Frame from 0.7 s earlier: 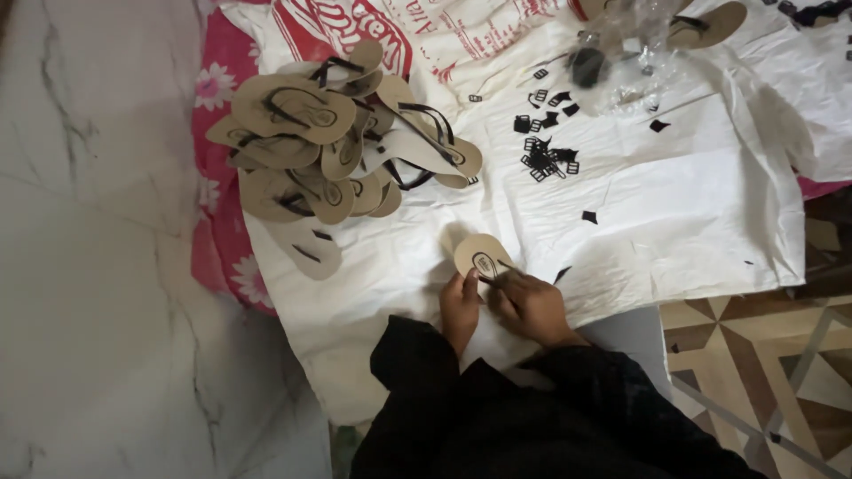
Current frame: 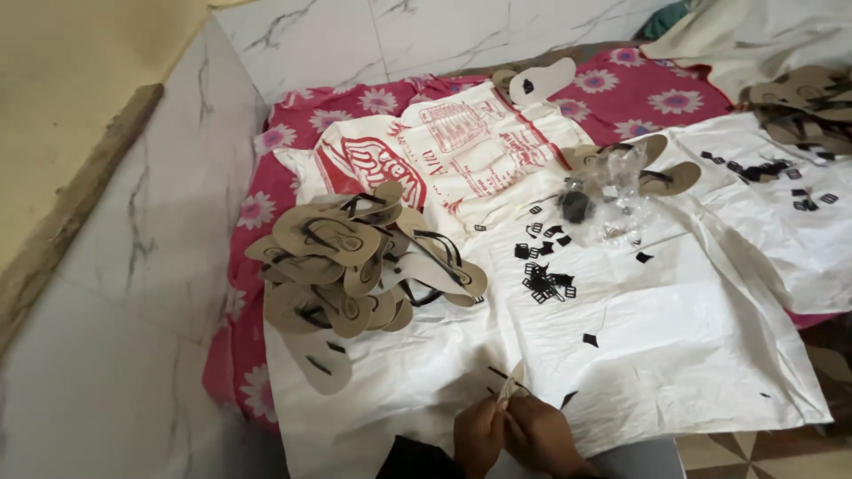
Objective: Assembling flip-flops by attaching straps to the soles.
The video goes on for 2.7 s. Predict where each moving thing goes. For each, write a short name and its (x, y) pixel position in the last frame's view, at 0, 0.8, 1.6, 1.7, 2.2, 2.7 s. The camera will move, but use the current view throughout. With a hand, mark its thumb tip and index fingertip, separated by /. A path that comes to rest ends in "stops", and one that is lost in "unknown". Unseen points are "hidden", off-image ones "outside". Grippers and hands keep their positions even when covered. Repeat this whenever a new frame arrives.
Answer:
tan flip-flop with black strap: (509, 391) (511, 382) (479, 361) (478, 361) (476, 364) (487, 349)
left hand: (502, 404)/(502, 404) (508, 422)/(482, 380) (492, 394)/(483, 376) (491, 393)/(482, 375) (487, 399)/(480, 377) (490, 392)/(495, 393)
right hand: (504, 418)/(507, 412) (529, 393)/(525, 391) (500, 402)/(506, 377) (499, 405)/(506, 379) (493, 410)/(509, 375) (503, 399)/(503, 370)

